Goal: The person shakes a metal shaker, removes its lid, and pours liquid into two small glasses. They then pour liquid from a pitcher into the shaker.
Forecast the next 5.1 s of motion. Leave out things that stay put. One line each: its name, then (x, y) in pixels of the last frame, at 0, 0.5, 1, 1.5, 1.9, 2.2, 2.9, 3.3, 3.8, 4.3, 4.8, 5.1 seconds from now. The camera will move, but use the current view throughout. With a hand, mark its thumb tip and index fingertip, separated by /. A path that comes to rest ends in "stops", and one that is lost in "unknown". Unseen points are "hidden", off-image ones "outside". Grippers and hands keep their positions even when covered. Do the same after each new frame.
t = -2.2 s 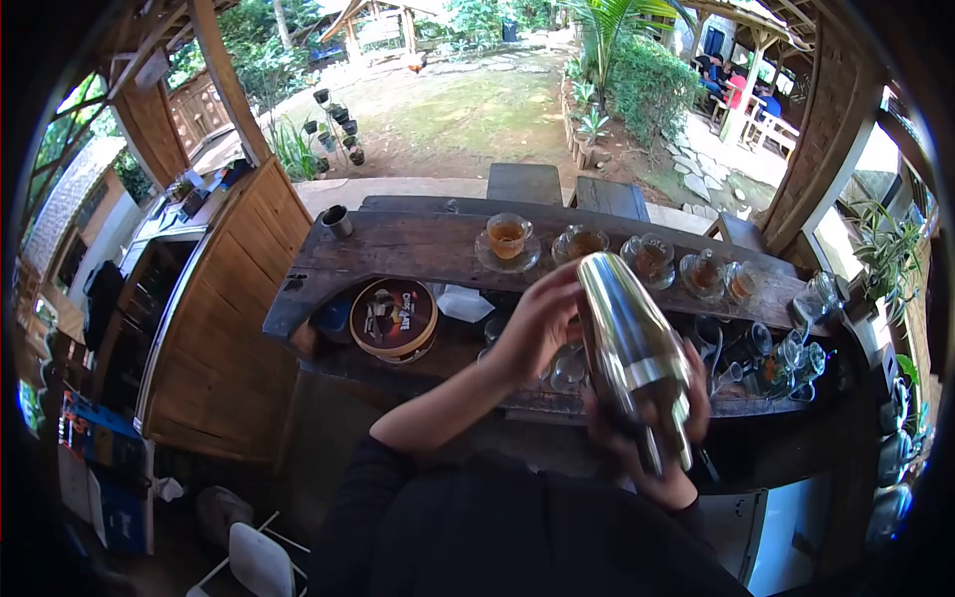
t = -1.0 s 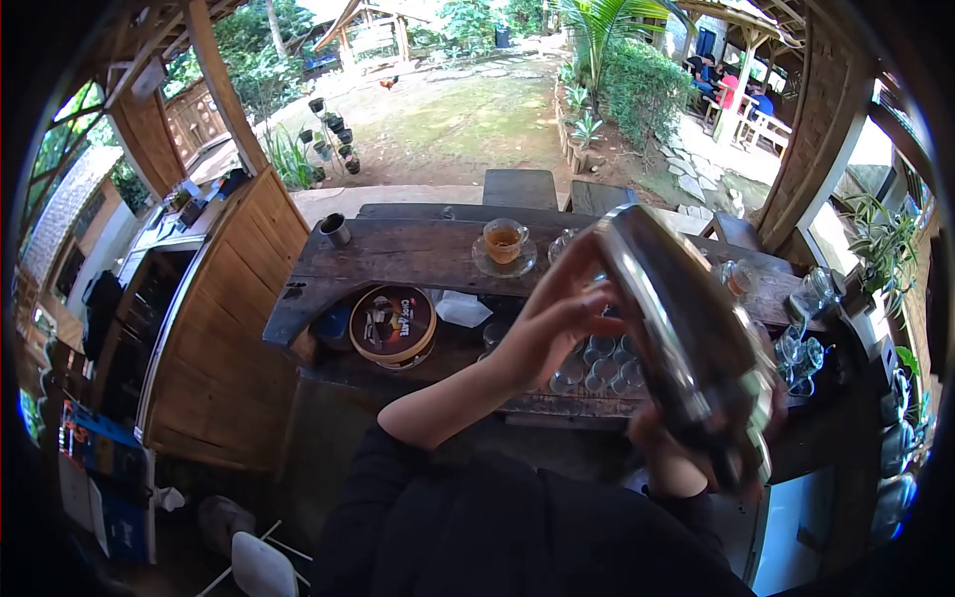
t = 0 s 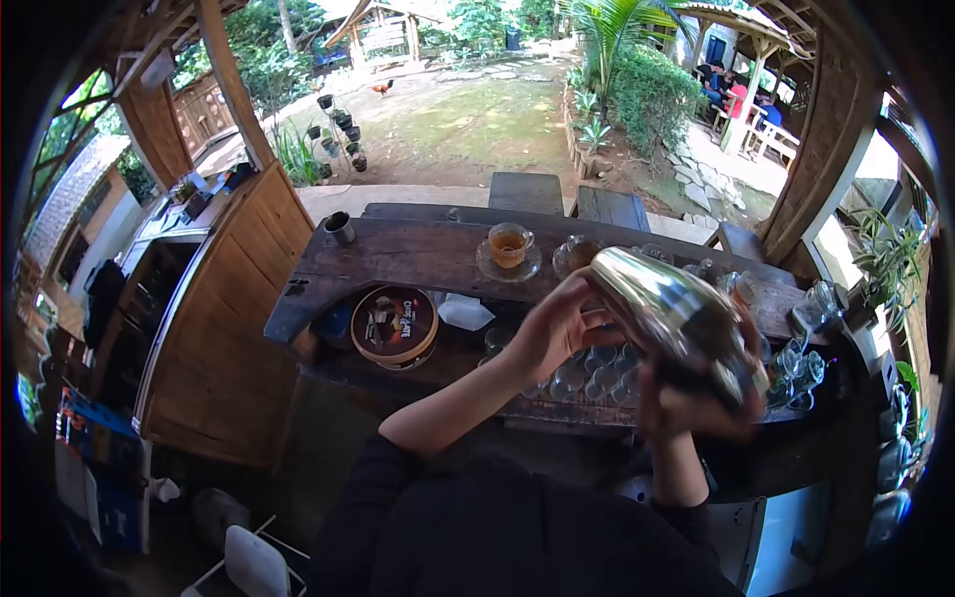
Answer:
metal cocktail shaker: (671, 321) (679, 347) (663, 299) (692, 368) (691, 337) (678, 386) (658, 373) (638, 375) (635, 345) (641, 361) (685, 344) (649, 350)
small metal shaker cap: (731, 388) (730, 466) (717, 346) (750, 488) (705, 367) (666, 296) (648, 289) (618, 295) (607, 280) (630, 284) (671, 356) (695, 406)
left hand: (577, 279)/(616, 265) (577, 274)/(623, 266) (571, 260)/(607, 259) (576, 278)/(615, 257) (612, 433)/(609, 345) (644, 467)/(680, 479) (643, 450)/(677, 459) (631, 475)/(659, 474) (633, 432)/(667, 438) (632, 447)/(666, 447) (591, 426)/(598, 343) (556, 307)/(588, 295)
right hand: (648, 361)/(759, 374) (645, 410)/(737, 350) (637, 335)/(736, 341) (650, 448)/(784, 410) (758, 365)/(746, 319) (710, 323)/(638, 304) (701, 316)/(630, 300) (677, 321)/(609, 304) (652, 296)/(596, 292) (685, 311)/(617, 293) (746, 378)/(749, 339) (614, 384)/(712, 352)

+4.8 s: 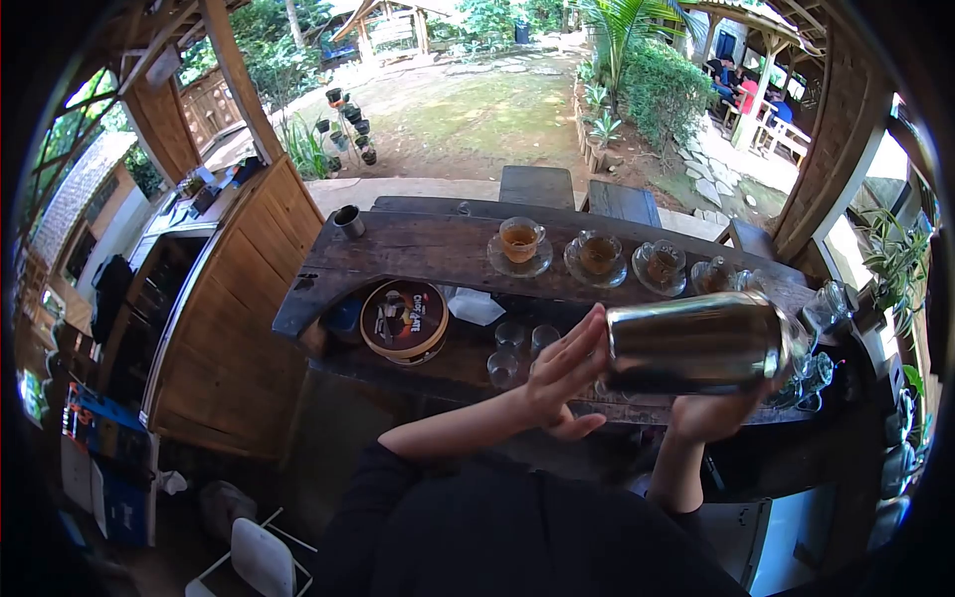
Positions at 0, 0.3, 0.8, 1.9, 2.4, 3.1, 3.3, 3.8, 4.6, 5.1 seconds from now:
metal cocktail shaker: (698, 345) (662, 350) (697, 392) (545, 431) (474, 363) (355, 398) (347, 359) (395, 327) (375, 261) (346, 247)
small metal shaker cap: (684, 356) (707, 408) (751, 509) (495, 577) (443, 409) (354, 497) (331, 423) (425, 441) (370, 347) (345, 259)
left hand: (602, 426)/(612, 343) (569, 304)/(601, 292) (588, 317)/(624, 287) (485, 342)/(562, 284) (453, 275)/(512, 273) (327, 341)/(382, 309) (318, 318)/(371, 284) (361, 281)/(405, 247) (345, 213)/(380, 190) (340, 222)/(377, 219)
right hand: (757, 380)/(761, 340) (627, 385)/(726, 355) (650, 488)/(764, 389) (502, 512)/(506, 574) (463, 409)/(463, 455) (336, 461)/(331, 524) (336, 408)/(310, 433) (399, 413)/(439, 442) (368, 303)/(362, 276) (325, 280)/(306, 263)

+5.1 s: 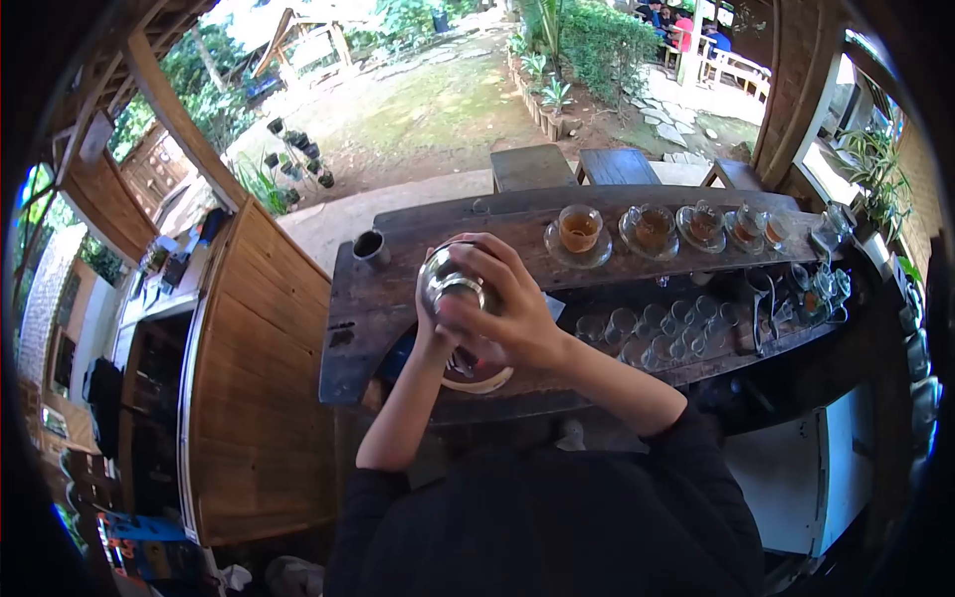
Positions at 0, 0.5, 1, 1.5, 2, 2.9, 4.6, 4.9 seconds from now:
metal cocktail shaker: (457, 287) (448, 342) (473, 270) (527, 318) (552, 314) (597, 309) (591, 291) (619, 322)
small metal shaker cap: (460, 303) (484, 460) (485, 306) (522, 421) (562, 420) (591, 426) hidden (606, 196)
left hand: (421, 255)/(463, 240) (386, 263)/(432, 222) (446, 230)/(482, 213) (479, 260)/(516, 224) (494, 264)/(510, 213) (556, 236)/(578, 196) (556, 383)/(570, 372) (627, 367)/(646, 378)
right hand: (449, 339)/(442, 329) (424, 399)/(416, 414) (469, 345)/(461, 337) (503, 376)/(517, 422) (528, 378)/(572, 417) (550, 372)/(586, 426) (630, 231)/(576, 221) (647, 231)/(587, 207)

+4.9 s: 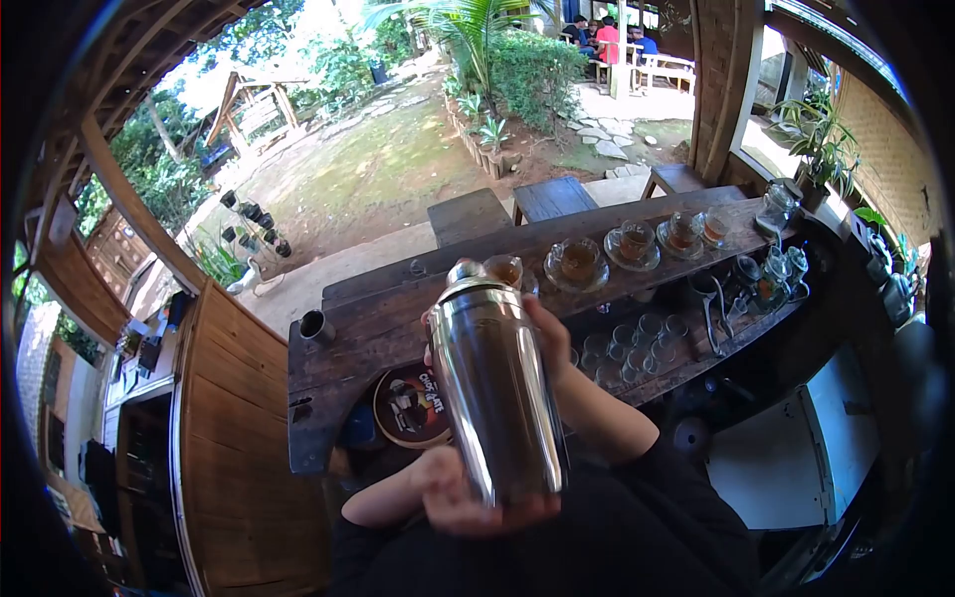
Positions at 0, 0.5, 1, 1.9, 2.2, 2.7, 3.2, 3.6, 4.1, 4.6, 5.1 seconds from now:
metal cocktail shaker: (495, 388) (484, 321) (524, 398) (504, 342) (506, 343) (505, 367) (467, 393) (480, 421) (429, 417) (391, 398) (410, 393)
small metal shaker cap: (466, 273) (470, 273) (474, 273) hidden hidden (485, 272) (468, 345) (505, 392) (428, 397) (370, 365) (404, 350)
left hand: (516, 426)/(515, 441) (515, 397)/(528, 397) (544, 474)/(574, 499) (537, 418)/(564, 416) (543, 437)/(565, 428) (527, 471)/(520, 462) (498, 447)/(459, 370) (511, 452)/(466, 386) (477, 445)/(423, 374) (453, 430)/(391, 350) (458, 425)/(400, 350)
right hand: (519, 294)/(459, 282) (508, 281)/(462, 292) (537, 290)/(465, 269) (515, 292)/(463, 306) (511, 289)/(457, 297) (536, 282)/(487, 274) (456, 425)/(466, 339) (462, 420)/(461, 383) (399, 438)/(385, 395) (341, 401)/(346, 377) (359, 400)/(362, 380)

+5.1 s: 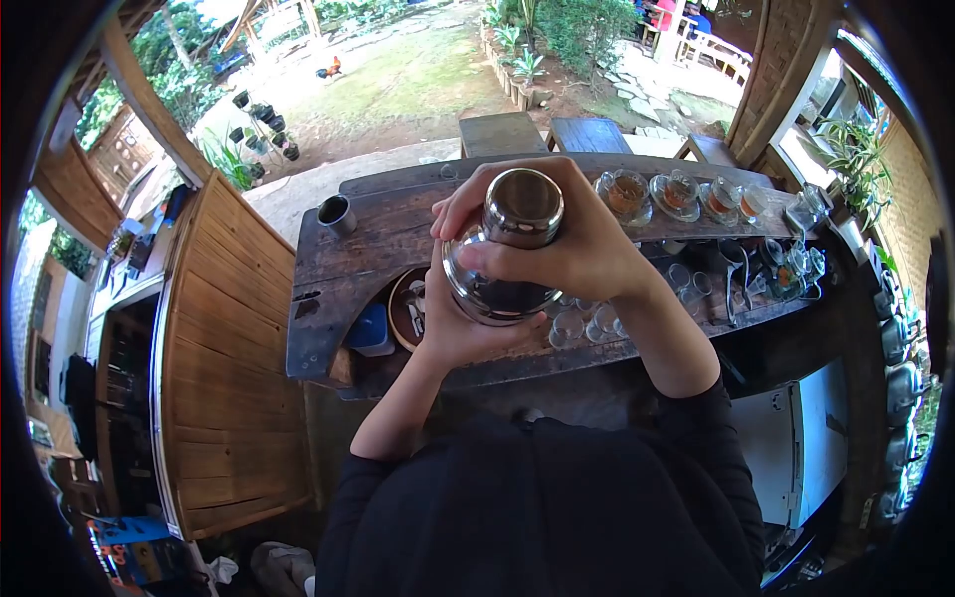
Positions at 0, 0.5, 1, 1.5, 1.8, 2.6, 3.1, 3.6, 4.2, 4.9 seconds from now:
metal cocktail shaker: (501, 269) (507, 270) (513, 278) (511, 297) (502, 293) (448, 316) (473, 302) (546, 314) (497, 322) (486, 316)
small metal shaker cap: (524, 206) (520, 212) (537, 238) (537, 247) (542, 201) (476, 227) stops
left hand: (536, 319)/(474, 227) (538, 318)/(495, 241) (538, 325)/(494, 248) (525, 348)/(503, 265) (518, 347)/(492, 265) (472, 355)/(431, 293) (497, 344)/(465, 286) (546, 357)/(532, 282) (506, 360)/(481, 287) (508, 354)/(469, 291)
right hand: (462, 256)/(461, 236) (480, 253)/(476, 235) (498, 255)/(530, 226) (508, 247)/(536, 240) (539, 174)/(524, 196) (465, 235)/(481, 205) (507, 294)/(496, 245) (534, 316)/(542, 274) (488, 320)/(484, 292) (464, 327)/(470, 280)

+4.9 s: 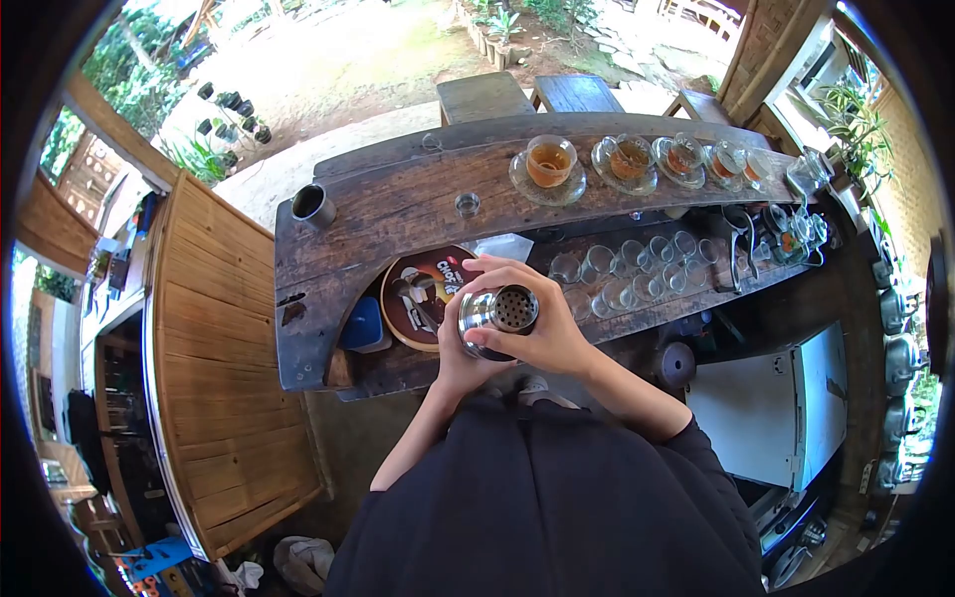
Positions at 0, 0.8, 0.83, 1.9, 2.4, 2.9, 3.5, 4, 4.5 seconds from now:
metal cocktail shaker: (495, 319) (644, 311) (649, 311) (638, 288) (622, 271) (627, 261) (638, 254) stops
small clear glass: (571, 311) (571, 311) (571, 311) (554, 294) (542, 289) (540, 283) (543, 282) (548, 283) (551, 283)
left hand: (521, 353)/(472, 287) (578, 350)/(567, 293) (575, 343)/(560, 294) (577, 308)/(555, 268) (557, 309)/(542, 260) (557, 303)/(541, 255) (562, 303)/(545, 254) (567, 302)/(550, 255) (569, 303)/(553, 254)
right hand: (474, 342)/(476, 286) (616, 341)/(658, 289) (622, 340)/(663, 289) (634, 323)/(650, 249) (627, 307)/(625, 231) (630, 292)/(619, 220) (641, 281)/(618, 217) stops

